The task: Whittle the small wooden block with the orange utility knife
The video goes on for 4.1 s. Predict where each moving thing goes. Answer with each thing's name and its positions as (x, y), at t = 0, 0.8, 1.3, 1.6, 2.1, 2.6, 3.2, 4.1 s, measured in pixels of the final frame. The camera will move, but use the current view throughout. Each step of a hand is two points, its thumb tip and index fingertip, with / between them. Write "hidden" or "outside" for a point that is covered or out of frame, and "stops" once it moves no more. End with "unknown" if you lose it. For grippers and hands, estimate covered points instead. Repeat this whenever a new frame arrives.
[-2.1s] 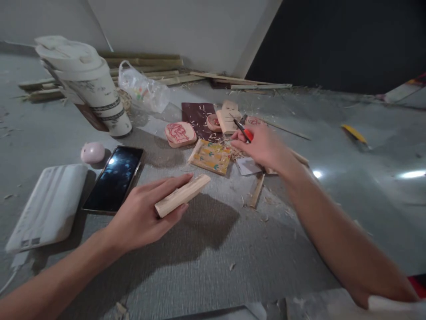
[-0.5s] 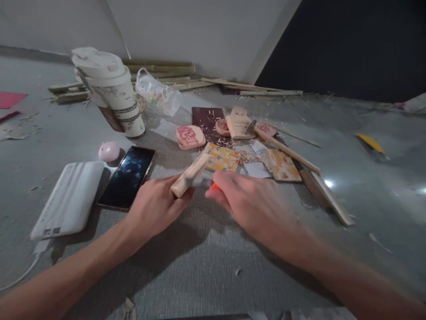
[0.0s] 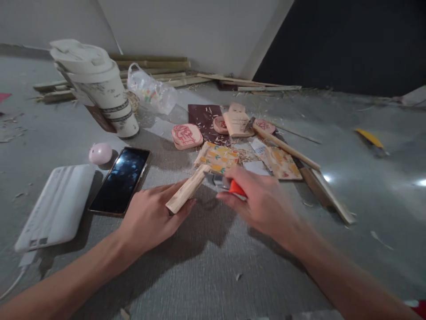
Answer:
orange utility knife: (235, 187) (230, 188) (227, 196) (226, 201) stops
left hand: (190, 197)/(190, 191) (189, 197)/(191, 188) (188, 197)/(191, 187) (185, 198)/(190, 189) (185, 198)/(190, 187) (184, 200)/(191, 181) (185, 203)/(185, 160) (194, 223)/(187, 172)
right hand: (218, 192)/(226, 187) (234, 190)/(225, 185) (227, 195)/(224, 196) (221, 197)/(219, 198) (221, 198)/(220, 198) (222, 199)/(219, 198) (219, 198)/(218, 198) (212, 208)/(218, 198)

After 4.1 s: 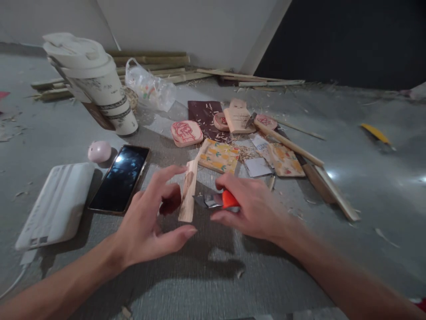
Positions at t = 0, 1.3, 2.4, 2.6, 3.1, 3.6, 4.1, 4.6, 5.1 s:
small pale wooden block: (189, 191) (193, 182) (191, 183) (191, 183) (192, 183) (191, 183) (191, 183) (191, 184) (190, 192)
orange utility knife: (228, 200) (228, 196) (224, 200) (222, 198) (222, 197) (221, 197) (221, 198) (221, 198) (225, 191)
left hand: (194, 221)/(186, 169) (222, 213)/(206, 148) (218, 201)/(205, 168) (220, 199)/(206, 166) (219, 198)/(205, 160) (217, 198)/(205, 159) (218, 196)/(203, 158) (217, 194)/(201, 158) (211, 198)/(191, 153)
right hand: (212, 206)/(218, 196) (227, 203)/(223, 196) (223, 203)/(215, 196) (224, 201)/(215, 193) (224, 202)/(215, 191) (224, 202)/(217, 192) (225, 202)/(219, 192) (225, 201)/(218, 187) (225, 197)/(218, 182)

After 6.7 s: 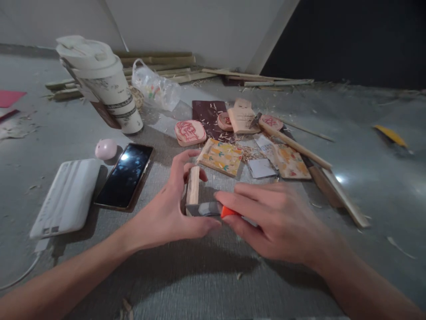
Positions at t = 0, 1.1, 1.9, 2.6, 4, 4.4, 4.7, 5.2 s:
small pale wooden block: (193, 189) (194, 191) (194, 191) (193, 193) (192, 200) (192, 208) stops
orange utility knife: (228, 212) (227, 206) (226, 203) (226, 203) (226, 203) (227, 198) (232, 197) (228, 213)
left hand: (218, 221)/(202, 156) (219, 206)/(199, 155) (218, 203)/(200, 156) (218, 200)/(201, 157) (216, 202)/(200, 159) (213, 195)/(202, 165) (217, 211)/(200, 162) (220, 220)/(203, 163)
right hand: (227, 214)/(218, 204) (227, 209)/(222, 198) (227, 205)/(223, 194) (225, 205)/(223, 196) (227, 207)/(222, 196) (226, 201)/(222, 189) (233, 200)/(225, 189) (227, 216)/(220, 203)

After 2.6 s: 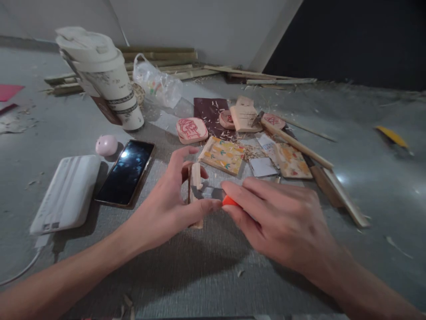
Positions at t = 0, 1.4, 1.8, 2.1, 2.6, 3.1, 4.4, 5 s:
small pale wooden block: (196, 190) (195, 198) (194, 206) (194, 204) (195, 206) (198, 206) (196, 212) (197, 214)
orange utility knife: (229, 201) (228, 200) (230, 196) (235, 195) (231, 211) (232, 210) (243, 201) (230, 212)
left hand: (221, 198)/(204, 154) (219, 200)/(203, 156) (216, 193)/(205, 162) (220, 209)/(202, 159) (223, 217)/(205, 160) (223, 211)/(207, 161) (227, 242)/(202, 157) (226, 230)/(201, 161)
right hand: (228, 203)/(225, 194) (230, 205)/(225, 194) (229, 199)/(224, 187) (235, 198)/(227, 186) (230, 214)/(223, 201) (234, 214)/(228, 203) (235, 214)/(232, 200) (225, 222)/(223, 214)

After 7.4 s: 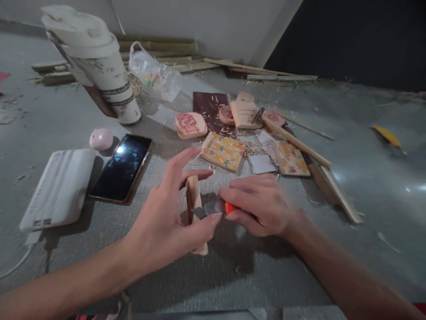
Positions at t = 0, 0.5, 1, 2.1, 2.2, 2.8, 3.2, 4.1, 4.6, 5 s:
small pale wooden block: (195, 210) (194, 209) (194, 208) (195, 215) stops
orange utility knife: (230, 208) (229, 208) (229, 207) (229, 201) (230, 200) (236, 196) (232, 204) (230, 204) stops
left hand: (216, 214)/(201, 151) (215, 213)/(199, 151) (214, 212)/(196, 149) (213, 203)/(195, 150) (214, 205)/(195, 149) (222, 225)/(198, 149) (219, 220)/(197, 150) (218, 211)/(198, 147) (216, 206)/(200, 148) (215, 204)/(201, 149)
right hand: (226, 216)/(223, 204) (226, 217)/(224, 204) (226, 216)/(225, 202) (223, 208)/(224, 197) (224, 209)/(224, 197) (228, 205)/(226, 194) (226, 210)/(225, 199) (225, 210)/(222, 199) (223, 208)/(221, 195) (222, 207)/(220, 195)

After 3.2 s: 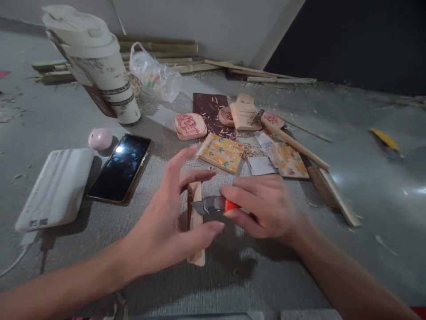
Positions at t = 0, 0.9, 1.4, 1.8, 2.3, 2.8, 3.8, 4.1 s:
small pale wooden block: (196, 221) (194, 218) (194, 218) (194, 219) (193, 232) (204, 229) (197, 176) (200, 178)
orange utility knife: (230, 205) (229, 205) (227, 204) (226, 203) (229, 201) (251, 192) (241, 195) (239, 195)
left hand: (218, 221)/(197, 151) (216, 212)/(197, 148) (215, 207)/(199, 149) (213, 206)/(200, 150) (214, 210)/(198, 150) (206, 290)/(212, 163) (198, 201)/(197, 150) (207, 205)/(201, 156)
right hand: (225, 212)/(224, 201) (223, 212)/(220, 200) (222, 209)/(220, 197) (220, 209)/(219, 196) (222, 208)/(221, 196) (246, 202)/(234, 188) (235, 202)/(231, 193) (234, 202)/(230, 194)

